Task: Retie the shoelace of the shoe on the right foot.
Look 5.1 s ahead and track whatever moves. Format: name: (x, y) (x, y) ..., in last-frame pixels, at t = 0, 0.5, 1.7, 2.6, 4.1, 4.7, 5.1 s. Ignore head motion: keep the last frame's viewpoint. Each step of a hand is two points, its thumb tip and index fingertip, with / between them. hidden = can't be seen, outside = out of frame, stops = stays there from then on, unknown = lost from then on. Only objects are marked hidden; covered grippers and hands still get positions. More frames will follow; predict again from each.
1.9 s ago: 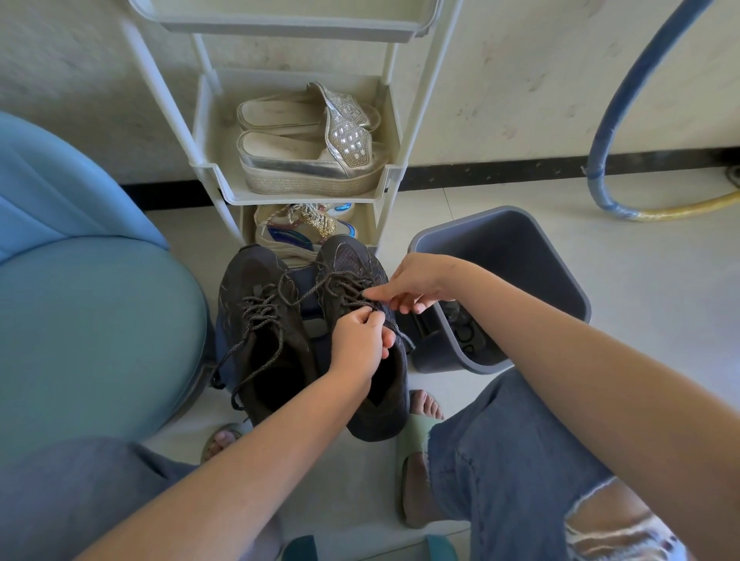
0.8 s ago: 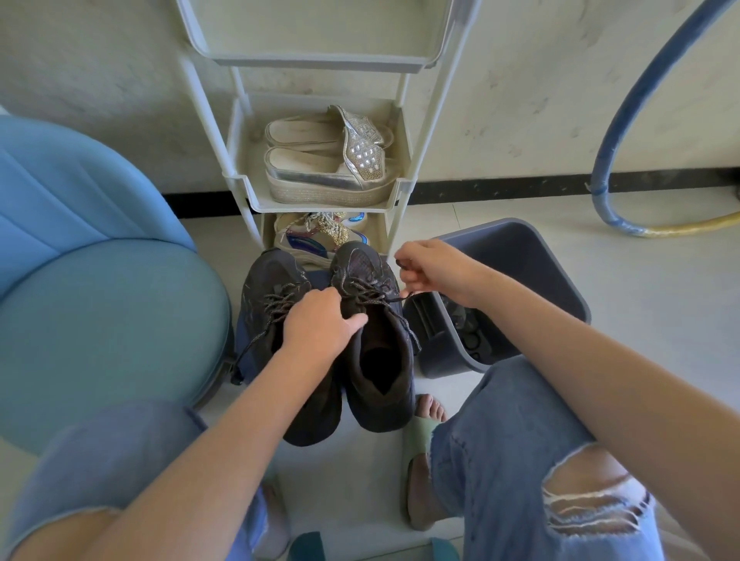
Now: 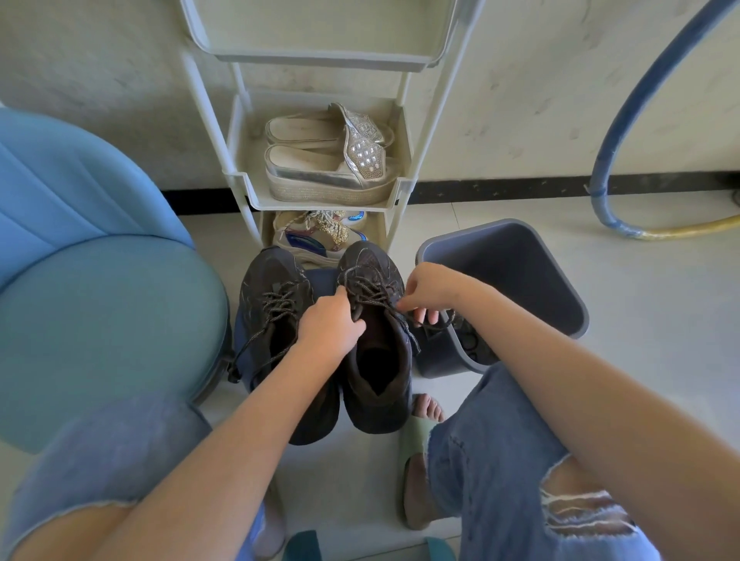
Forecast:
gray speckled shoelace: (385, 302) (382, 296) (376, 296) (379, 297) (362, 294) (360, 300) (358, 303)
left hand: (362, 318)/(343, 291) (351, 314)/(338, 298) (351, 285)/(360, 282) (356, 274)/(355, 273) (366, 317)/(343, 302) (367, 313)/(343, 330) (364, 314)/(344, 331)
right hand: (396, 301)/(409, 312) (406, 273)/(426, 281) (387, 303)/(399, 311) (392, 297)/(401, 306) (368, 279)/(365, 279) (356, 290)/(349, 294) (355, 292)/(348, 297)

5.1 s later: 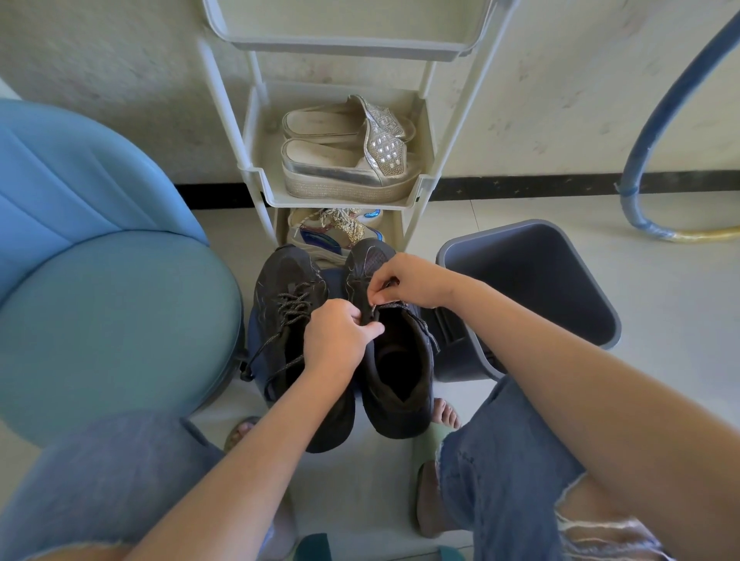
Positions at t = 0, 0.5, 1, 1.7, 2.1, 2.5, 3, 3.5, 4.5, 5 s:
left hand: (383, 319)/(361, 337) (382, 317)/(364, 327) (386, 329)/(369, 325) (373, 332)/(357, 342) (379, 332)/(353, 307) (381, 333)/(343, 298) (360, 330)/(353, 300) (371, 323)/(368, 321) (365, 314)/(365, 313) (358, 335)/(355, 354)
right hand: (373, 296)/(366, 300) (365, 302)/(366, 297) (365, 298)/(356, 302) (359, 313)/(357, 315) (344, 298)/(366, 301) (365, 300)/(381, 306) (360, 372)/(383, 380) (415, 287)/(425, 308) (407, 328)/(412, 307) (403, 323)/(418, 320)

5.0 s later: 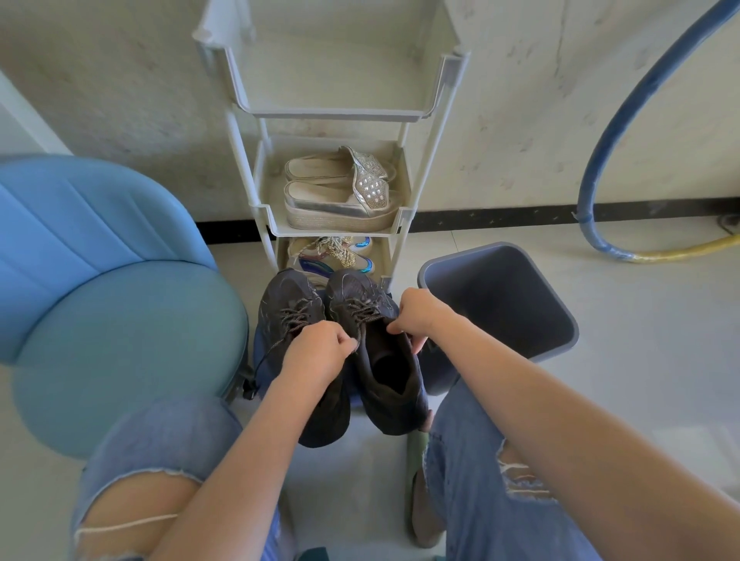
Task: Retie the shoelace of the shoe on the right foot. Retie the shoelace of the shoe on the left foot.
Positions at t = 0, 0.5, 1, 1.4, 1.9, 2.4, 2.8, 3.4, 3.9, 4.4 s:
gray speckled shoelace: (365, 310) (366, 311) (369, 311) (369, 306) (368, 302) (391, 282) (367, 219) (370, 175) (374, 190) (366, 306)
left hand: (351, 336)/(348, 352) (369, 329)/(350, 330) (345, 335)/(340, 305) (348, 327)/(339, 289) (363, 327)/(341, 321) (355, 282)/(368, 271) (361, 225)/(373, 235) (369, 202)/(387, 203) (363, 197)/(380, 197) (301, 291)/(280, 256)
right hand: (389, 328)/(402, 325) (379, 332)/(399, 314) (401, 324)/(403, 332) (390, 316)/(390, 319) (385, 336)/(409, 340) (398, 265)/(374, 270) (382, 216)/(382, 226) (367, 141)/(349, 169) (377, 147)/(359, 160) (433, 278)/(432, 286)

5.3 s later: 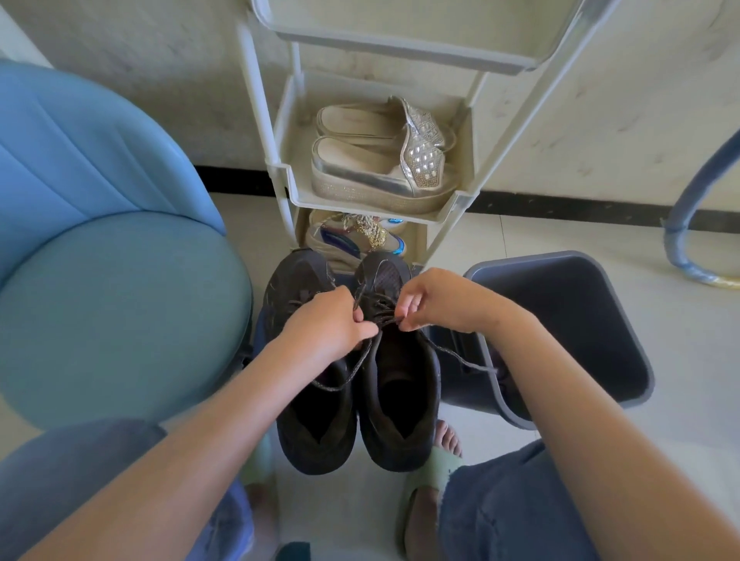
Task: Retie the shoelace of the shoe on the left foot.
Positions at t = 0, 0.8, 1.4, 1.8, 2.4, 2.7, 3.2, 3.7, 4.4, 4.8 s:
left hand: (373, 321)/(356, 317) (389, 348)/(359, 317) (368, 353)/(357, 330) (378, 319)/(372, 321) (373, 329)/(376, 330) (371, 326)/(375, 331) (369, 334)/(372, 328) (371, 330)/(374, 326) (360, 284)/(369, 282) (378, 301)/(383, 300)
right hand: (398, 328)/(395, 320) (393, 313)/(398, 311) (393, 299)/(397, 298) (393, 316)/(396, 331) (390, 319)/(375, 313) (385, 318)/(375, 311) (382, 317)/(375, 311) (375, 315)/(372, 308) (403, 287)/(402, 292) (416, 307)/(402, 302)

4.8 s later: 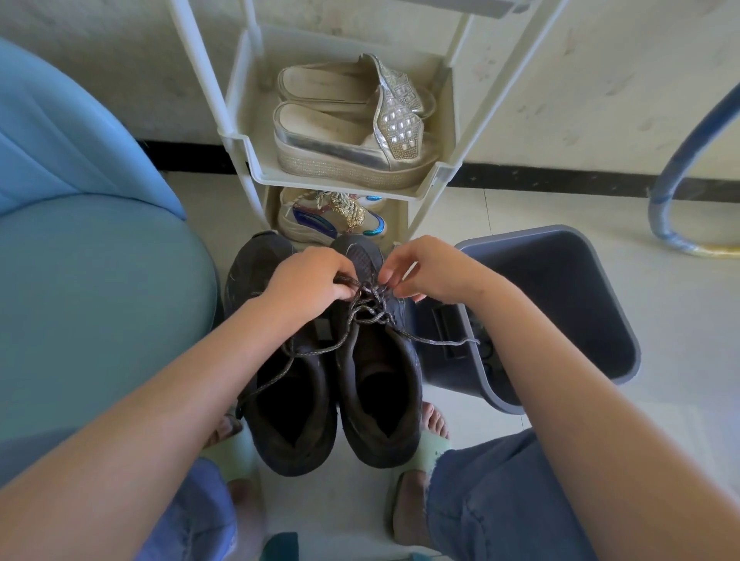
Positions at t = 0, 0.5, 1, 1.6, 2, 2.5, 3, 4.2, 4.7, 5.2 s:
left hand: (355, 288)/(360, 286) (356, 278)/(353, 283) (355, 278)/(356, 281) (372, 294)/(371, 294) (365, 301)/(367, 304) (361, 300)/(373, 303) (365, 283)/(361, 287) (348, 265)/(350, 271) (349, 268)/(354, 284) (363, 283)/(359, 292)
right hand: (396, 293)/(381, 288) (386, 299)/(373, 293) (401, 319)/(395, 313) (388, 311)/(391, 310) (394, 314)/(393, 317) (396, 317)/(399, 322) (390, 309)/(389, 312) (376, 286)/(372, 280) (388, 307)/(386, 305) (383, 304)/(387, 314)

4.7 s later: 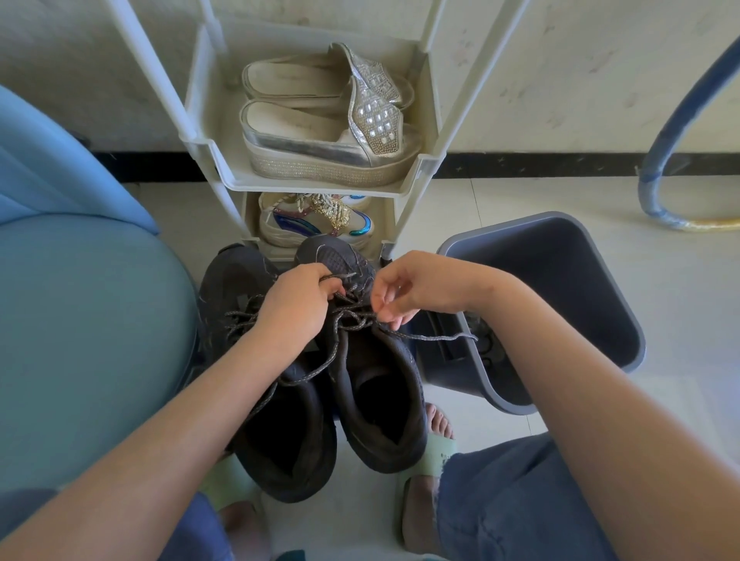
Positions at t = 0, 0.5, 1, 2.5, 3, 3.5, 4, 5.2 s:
left hand: (335, 273)/(342, 290) (351, 289)/(348, 299) (353, 298)/(357, 302) (339, 271)/(341, 289) (331, 273)/(338, 292) (326, 280)/(335, 293) (331, 294)/(332, 301) (326, 279)/(348, 274)
right hand: (379, 313)/(377, 311) (373, 310)/(379, 320) (376, 314)/(380, 318) (386, 287)/(366, 298) (362, 290)/(385, 301) (382, 290)/(387, 310) (381, 286)/(364, 286) (374, 271)/(371, 279)

